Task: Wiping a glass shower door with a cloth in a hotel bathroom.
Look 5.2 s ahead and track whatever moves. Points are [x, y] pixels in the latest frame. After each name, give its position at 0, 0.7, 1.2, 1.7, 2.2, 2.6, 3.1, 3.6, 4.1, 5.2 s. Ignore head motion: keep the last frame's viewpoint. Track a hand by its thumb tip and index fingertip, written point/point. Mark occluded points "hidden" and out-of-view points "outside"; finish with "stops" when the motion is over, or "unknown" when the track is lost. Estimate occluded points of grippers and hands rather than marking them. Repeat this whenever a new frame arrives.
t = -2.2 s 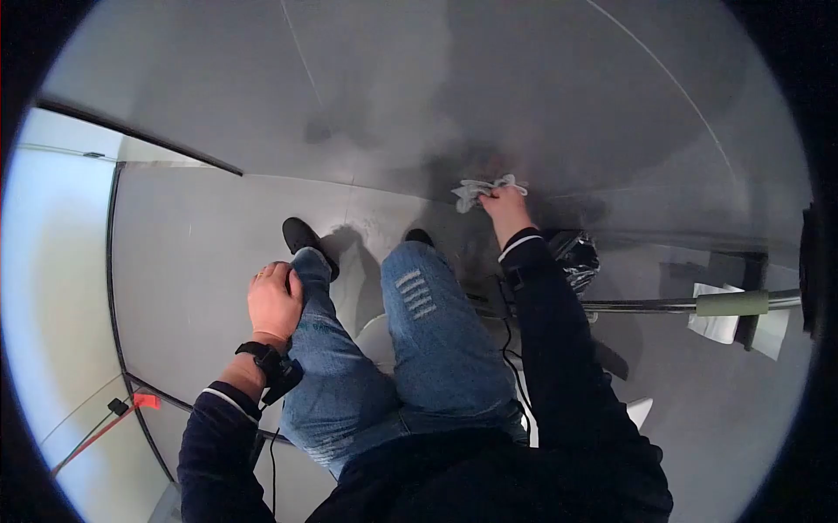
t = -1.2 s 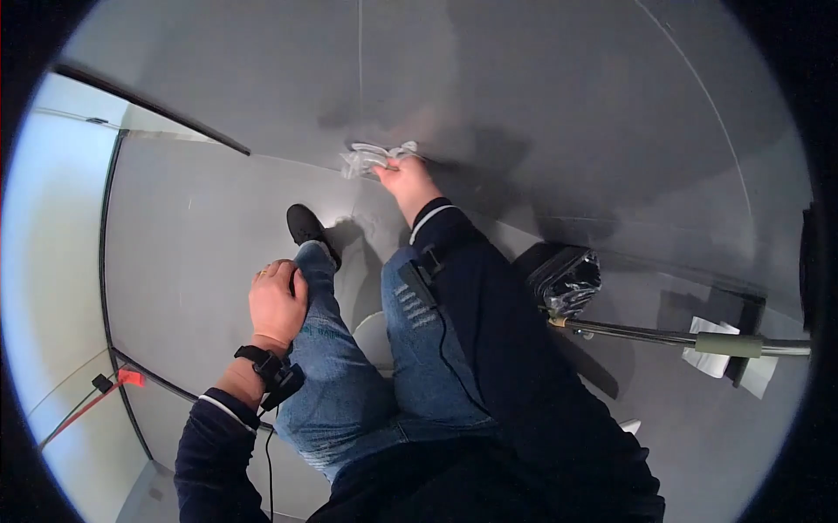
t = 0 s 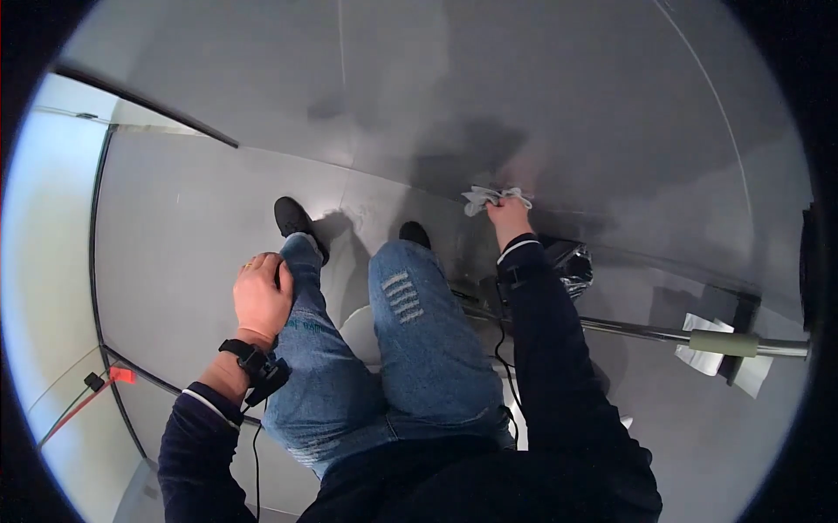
light gray cloth: [494, 197] [347, 149] [405, 164] [470, 192] [501, 204] [467, 194] [373, 157] [373, 160] [455, 190] [441, 184]
left hand: [282, 265]/[279, 261] [271, 285]/[270, 281] [267, 280]/[266, 277] [264, 276]/[265, 272] [266, 276]/[266, 272] [266, 277]/[268, 275] [271, 283]/[270, 280] [269, 284]/[268, 281] unknown
right hand: [485, 203]/[496, 202] [334, 159]/[345, 159] [393, 175]/[403, 173] [464, 195]/[474, 198] [490, 209]/[501, 209] [459, 198]/[471, 200] [363, 167]/[373, 165] [365, 170]/[372, 169] [449, 196]/[458, 194] [435, 191]/[447, 192]

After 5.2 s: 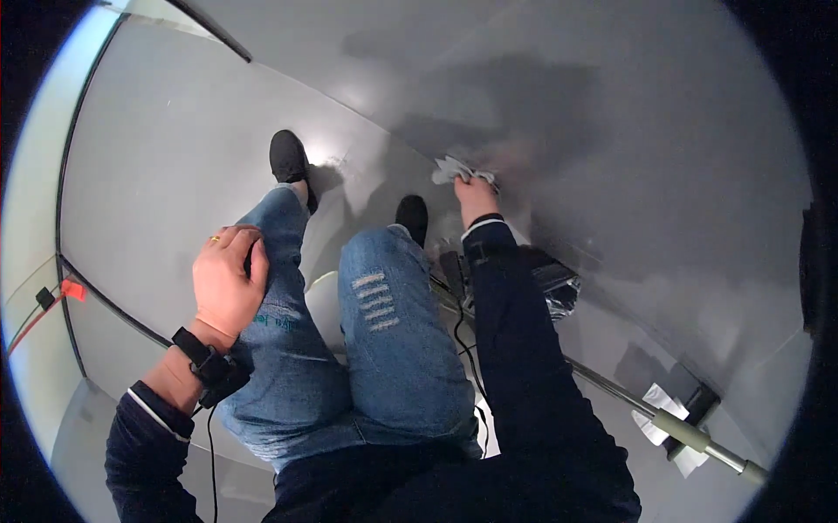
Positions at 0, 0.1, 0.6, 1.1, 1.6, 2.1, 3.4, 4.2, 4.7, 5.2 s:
light gray cloth: [462, 170] [438, 152] [380, 108] [420, 142] [490, 198] [506, 207] [388, 123] [499, 205] [498, 206] [425, 151]
right hand: [455, 176]/[465, 180] [432, 156]/[439, 159] [370, 118]/[381, 123] [417, 148]/[423, 152] [483, 201]/[493, 208] [499, 212]/[508, 220] [383, 125]/[393, 131] [491, 203]/[498, 210] [488, 203]/[502, 215] [421, 154]/[434, 161]

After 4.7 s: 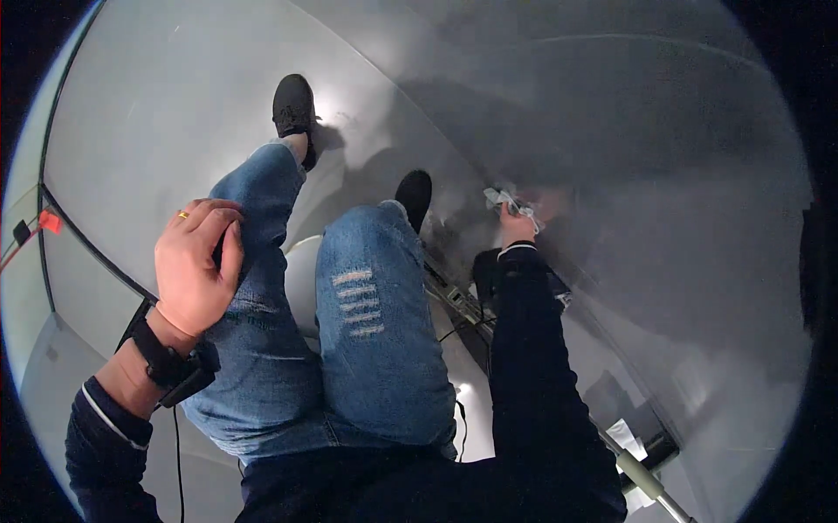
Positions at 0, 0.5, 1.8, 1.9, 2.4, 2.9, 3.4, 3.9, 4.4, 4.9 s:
light gray cloth: [511, 204] [449, 130] [489, 177] [495, 188] [515, 213] [461, 161] [412, 87] [409, 102] [487, 171] [509, 207]
left hand: [225, 226]/[231, 221] [228, 230]/[234, 223] [232, 236]/[239, 227] [234, 235]/[239, 227] [234, 234]/[238, 226] [229, 236]/[233, 228] [234, 236]/[237, 227] [236, 243]/[239, 233] [242, 241]/[248, 230] [239, 237]/[246, 227]
right hand: [501, 199]/[512, 214] [445, 132]/[456, 143] [483, 178]/[491, 194] [491, 190]/[499, 205] [509, 211]/[515, 228] [458, 169]/[473, 176] [405, 92]/[413, 106] [409, 103]/[420, 115] [480, 175]/[486, 192] [504, 208]/[514, 227]

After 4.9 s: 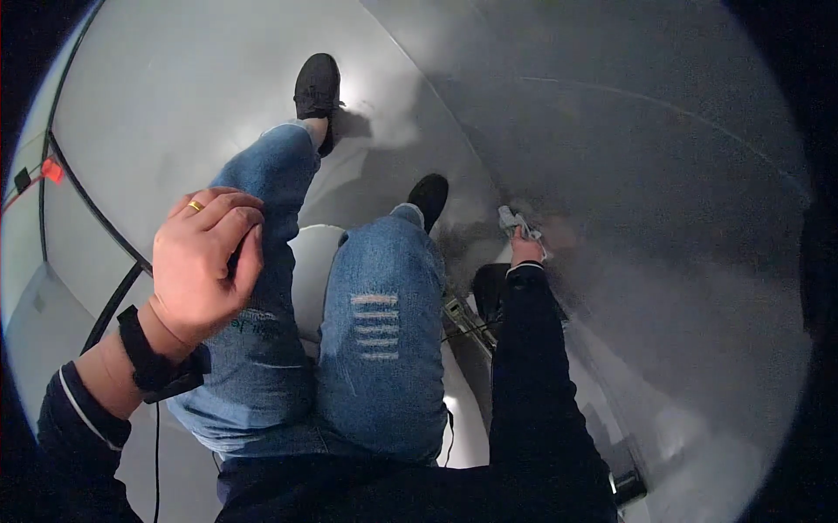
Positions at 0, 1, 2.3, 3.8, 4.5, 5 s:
light gray cloth: [519, 224] [438, 81] [518, 205] [602, 185] [566, 185] [529, 176]
left hand: [244, 230]/[253, 219] [250, 236]/[253, 224] [227, 127]/[231, 121] [330, 113]/[379, 87] [356, 150]/[381, 142] [354, 164]/[357, 153]
right hand: [514, 224]/[521, 244] [438, 86]/[446, 106] [507, 206]/[512, 223] [614, 176]/[627, 210] [578, 152]/[593, 215] [537, 152]/[556, 196]

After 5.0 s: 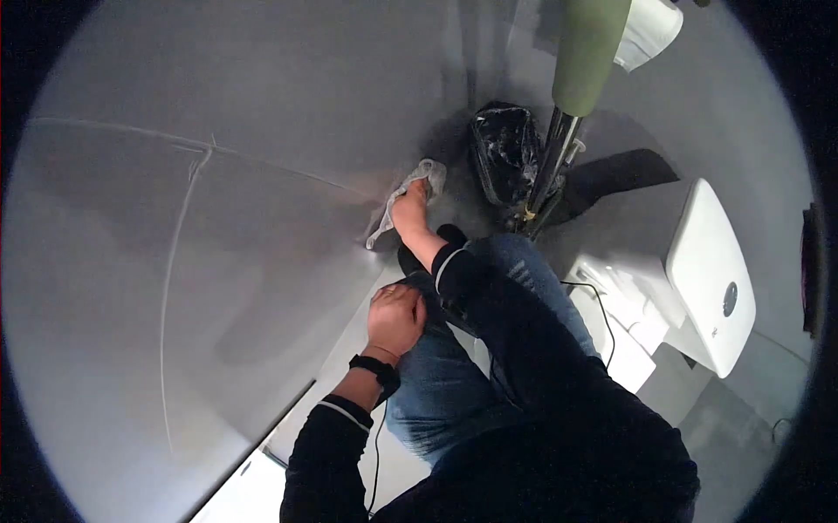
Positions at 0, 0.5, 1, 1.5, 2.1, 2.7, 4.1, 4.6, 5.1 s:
light gray cloth: [411, 191] [407, 176] [455, 124] [446, 138] [402, 208] [466, 150] [415, 211] [458, 158] [431, 185]
right hand: [395, 195]/[415, 166] [392, 186]/[412, 151] [445, 121]/[452, 103] [435, 137]/[445, 113] [388, 205]/[399, 183] [448, 143]/[443, 133] [424, 188]/[419, 178] [449, 145]/[448, 131] [436, 168]/[436, 155]

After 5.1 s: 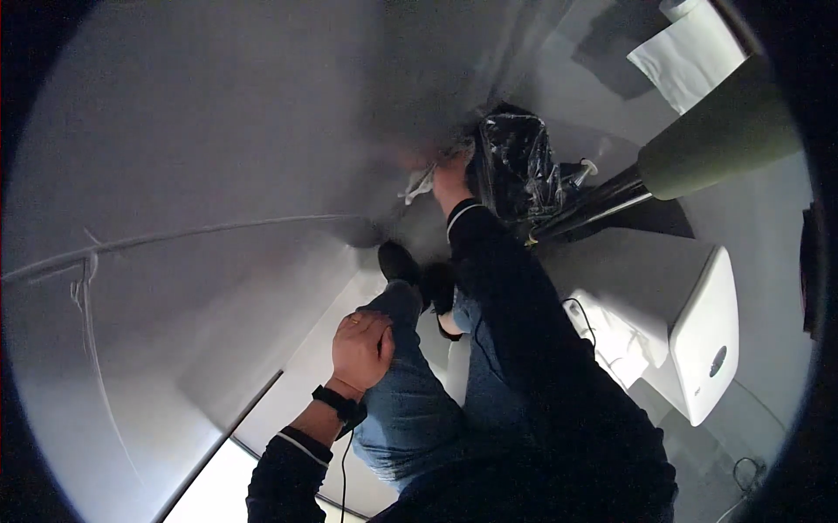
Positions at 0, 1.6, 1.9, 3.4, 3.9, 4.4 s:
light gray cloth: [431, 175] [478, 162] [434, 193] [430, 173] [407, 189] [424, 183]
left hand: [391, 331]/[393, 320] [414, 323]/[418, 313] [399, 330]/[402, 320] [397, 321]/[396, 317] [399, 315]/[397, 312] [392, 323]/[393, 315]
right hand: [440, 157]/[442, 143] [473, 147]/[476, 133] [444, 188]/[441, 180] [450, 156]/[456, 143] [403, 178]/[409, 165] [425, 185]/[427, 170]

